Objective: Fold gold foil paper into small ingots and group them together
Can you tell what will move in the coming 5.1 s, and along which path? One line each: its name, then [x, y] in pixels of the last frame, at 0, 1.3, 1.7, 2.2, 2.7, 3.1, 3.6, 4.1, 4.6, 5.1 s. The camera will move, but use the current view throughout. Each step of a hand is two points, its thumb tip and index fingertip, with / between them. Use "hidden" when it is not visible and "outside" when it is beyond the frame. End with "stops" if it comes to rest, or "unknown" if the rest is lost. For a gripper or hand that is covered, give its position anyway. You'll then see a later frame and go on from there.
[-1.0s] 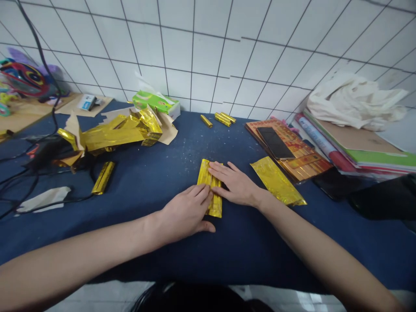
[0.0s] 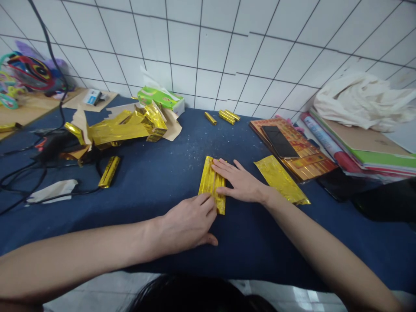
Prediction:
left hand: [217, 245]/[215, 210] [222, 250]/[225, 200] [215, 273]/[220, 207] [217, 273]/[221, 207] [217, 272]/[220, 207] [217, 273]/[221, 206] [217, 274]/[220, 207] [222, 245]/[224, 205] [213, 269]/[227, 208] [213, 267]/[226, 207]

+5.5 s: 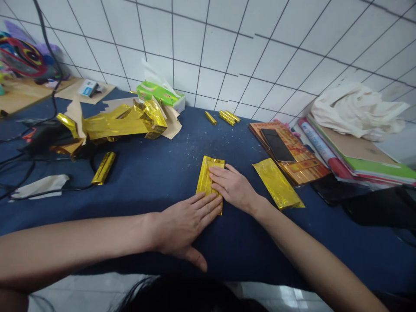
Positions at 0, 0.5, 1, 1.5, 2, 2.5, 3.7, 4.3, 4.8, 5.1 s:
left hand: [210, 270]/[225, 209] [208, 247]/[215, 205] [213, 224]/[215, 200] [210, 224]/[217, 199] [202, 227]/[218, 199] [200, 229]/[220, 199] [200, 236]/[217, 194] [198, 249]/[216, 200] [212, 246]/[228, 196] [206, 257]/[223, 206]
right hand: [215, 183]/[207, 177] [214, 184]/[206, 178] [216, 188]/[207, 179] [217, 201]/[209, 176] [221, 205]/[211, 172] [214, 194]/[205, 177] [214, 177]/[207, 161] [210, 178]/[201, 165] stops

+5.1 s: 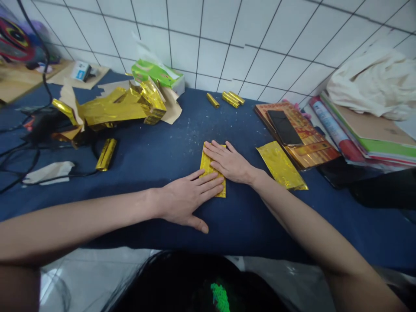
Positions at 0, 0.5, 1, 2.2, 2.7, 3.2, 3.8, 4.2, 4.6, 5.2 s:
folded gold foil sheet: [213, 171] [211, 169] [212, 168] [213, 163] [215, 161] [213, 162] [213, 162] [214, 161] [217, 167] [215, 165]
left hand: [209, 236]/[224, 190] [209, 234]/[224, 189] [192, 179]/[208, 184] [205, 180]/[207, 183] [205, 175]/[202, 179] [205, 174]/[196, 180] [204, 175]/[196, 180] [200, 172]/[194, 174] [197, 165]/[191, 166] [200, 172]/[195, 173]
right hand: [211, 162]/[201, 150] [221, 178]/[212, 177] [231, 187]/[214, 180] [224, 179]/[218, 181] [224, 178]/[229, 184] [223, 179]/[227, 182] [223, 179]/[219, 178] [219, 186]/[216, 179] [210, 208]/[204, 184] [215, 192]/[210, 184]

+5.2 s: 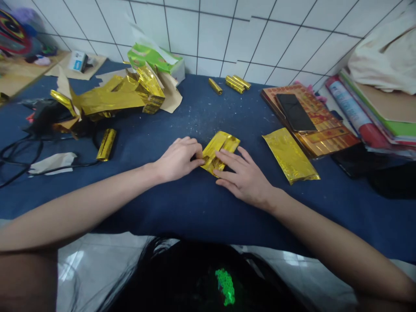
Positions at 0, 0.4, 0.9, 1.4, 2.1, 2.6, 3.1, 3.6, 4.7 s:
folded gold foil sheet: [219, 153] [214, 151] [213, 153] [212, 152] [215, 151] [215, 151] [214, 151] [220, 156] [220, 164]
left hand: [203, 161]/[198, 161] [207, 172]/[202, 168] [206, 171]/[207, 176] [206, 173]/[212, 175] [205, 165]/[207, 165] [204, 163]/[204, 154] [204, 164]/[203, 154] [198, 159]/[199, 161] [202, 170]/[206, 156]
right hand: [218, 181]/[214, 173] [222, 172]/[224, 159] [225, 172]/[220, 174] [225, 173]/[219, 173] [226, 165]/[234, 173] [224, 164]/[232, 173] [224, 165]/[230, 166] [216, 183]/[219, 177] [211, 195]/[208, 184]

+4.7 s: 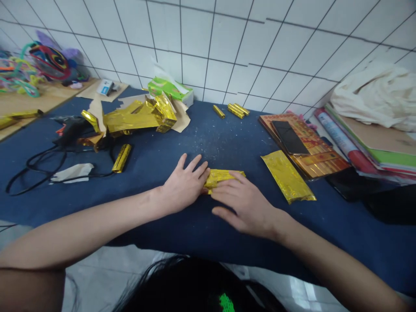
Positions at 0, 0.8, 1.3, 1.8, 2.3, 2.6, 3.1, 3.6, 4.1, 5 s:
folded gold foil sheet: [223, 181] [214, 188] [211, 188] [210, 189] [219, 179] [217, 182] stops
left hand: [206, 186]/[210, 172] [202, 176]/[208, 173] [207, 208]/[212, 175] [202, 213]/[208, 176] [212, 192]/[215, 160] [210, 205]/[215, 169] [205, 209]/[221, 176] [206, 210]/[221, 178] [210, 205]/[218, 165] [209, 191]/[215, 174]
right hand: [214, 210]/[211, 200] [211, 216]/[215, 180] [213, 200]/[213, 176] [220, 204]/[216, 176] [224, 195]/[223, 168] [224, 197]/[220, 169] [227, 202]/[220, 173] [223, 191]/[215, 163] [224, 199]/[217, 168] [224, 200]/[217, 170]

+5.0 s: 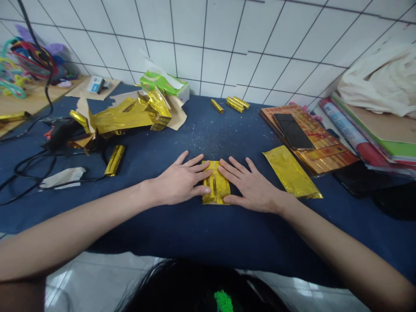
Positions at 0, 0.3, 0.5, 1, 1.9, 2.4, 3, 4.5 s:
left hand: [208, 192]/[214, 173] [206, 189]/[216, 180] [204, 195]/[219, 186] [201, 232]/[222, 194] [213, 206]/[223, 168] [208, 191]/[213, 172] [210, 205]/[217, 180] [209, 187]/[217, 170]
right hand: [225, 200]/[216, 169] [224, 202]/[217, 169] [225, 201]/[217, 169] [229, 204]/[220, 165] [220, 201]/[212, 174] [224, 192]/[212, 174] [226, 199]/[218, 181] [216, 178]/[218, 187]

